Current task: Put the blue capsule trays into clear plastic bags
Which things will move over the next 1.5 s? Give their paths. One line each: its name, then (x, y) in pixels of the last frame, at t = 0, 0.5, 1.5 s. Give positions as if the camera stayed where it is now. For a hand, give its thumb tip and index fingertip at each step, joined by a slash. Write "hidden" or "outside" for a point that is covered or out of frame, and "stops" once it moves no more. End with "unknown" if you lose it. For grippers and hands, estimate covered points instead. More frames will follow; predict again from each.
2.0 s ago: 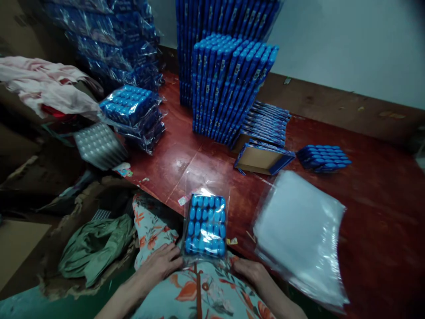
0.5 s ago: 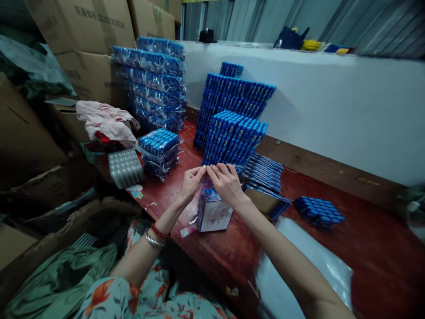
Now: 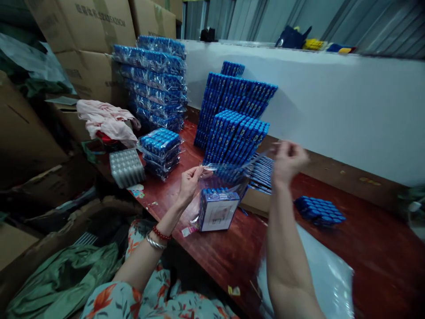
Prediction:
right hand: (288, 144)/(280, 145) (228, 220)/(214, 197) (243, 203)/(243, 210)

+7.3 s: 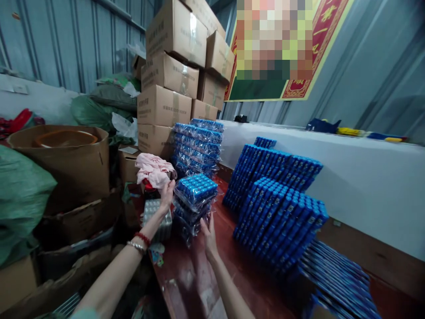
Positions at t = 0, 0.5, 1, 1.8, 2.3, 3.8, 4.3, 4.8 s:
bagged box of blue capsules: (197, 189) (197, 189) (213, 187) (221, 182) hidden (213, 173) stops
short stack of bagged capsule boxes: (193, 214) (192, 214) (210, 205) (214, 199) hidden (208, 192) stops
right hand: (203, 218)/(211, 210) (200, 239)/(208, 233) (208, 218)/(217, 217) (213, 212)/(212, 211) unknown

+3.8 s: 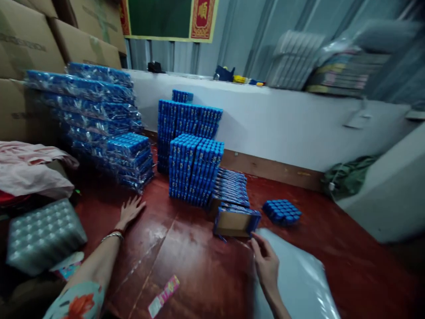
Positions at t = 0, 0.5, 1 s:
shallow blue cardboard box: (236, 222) (228, 221) (225, 219)
right hand: (249, 242)/(248, 234) (238, 221)/(252, 213) (261, 198)/(258, 193)

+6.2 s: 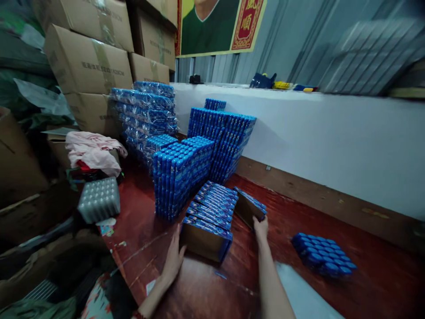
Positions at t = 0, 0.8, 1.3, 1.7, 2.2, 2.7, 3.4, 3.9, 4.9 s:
row of empty blue cardboard boxes: (211, 214) (214, 202) (202, 205) stops
shallow blue cardboard box: (204, 242) (209, 226) (209, 226) (209, 226) (208, 234) (205, 228) (200, 227) (196, 239) (216, 210)
shallow blue cardboard box: (250, 208) (223, 182) hidden hidden hidden hidden hidden hidden hidden
left hand: (185, 244)/(179, 225) (187, 225)/(184, 210) (186, 170)/(149, 151) (160, 171)/(139, 159) (146, 183)/(141, 174) unknown
right hand: (256, 215)/(263, 211) (236, 186)/(230, 186) (237, 214)/(237, 208) (202, 193)/(201, 189) (230, 225)/(226, 224) (223, 233)/(221, 224) (220, 233)/(223, 220) (229, 229)/(235, 219) (223, 220)/(229, 220)

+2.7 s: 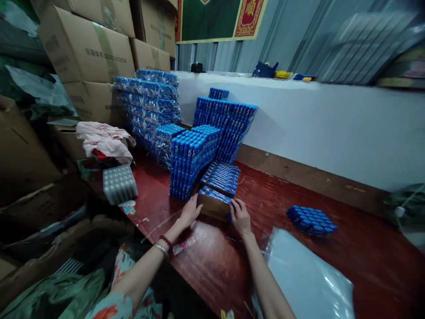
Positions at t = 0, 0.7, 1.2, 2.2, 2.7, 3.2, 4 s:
shallow blue cardboard box: (214, 206) (211, 205) (208, 213) (226, 189) (223, 203) (218, 220) (194, 256)
blue capsule tray: (188, 139) (188, 139) (188, 139) (188, 141) (196, 161) (207, 213) (195, 246)
right hand: (233, 207)/(230, 200) (231, 206)/(231, 197) (239, 201)/(242, 195) (235, 194)/(239, 195) unknown

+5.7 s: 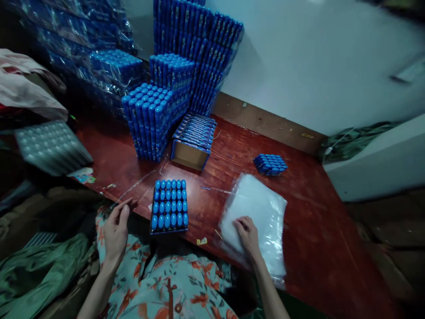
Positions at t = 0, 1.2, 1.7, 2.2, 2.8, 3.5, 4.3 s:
clear plastic bag: (254, 222) (210, 221) (208, 222) (212, 225) (213, 219) (217, 199) (177, 140)
right hand: (235, 221)/(235, 224) (205, 284)/(207, 286) (214, 241)/(217, 251) (221, 232)/(226, 234) (224, 207)/(233, 216) (227, 186)/(236, 187) (197, 152)/(195, 150)

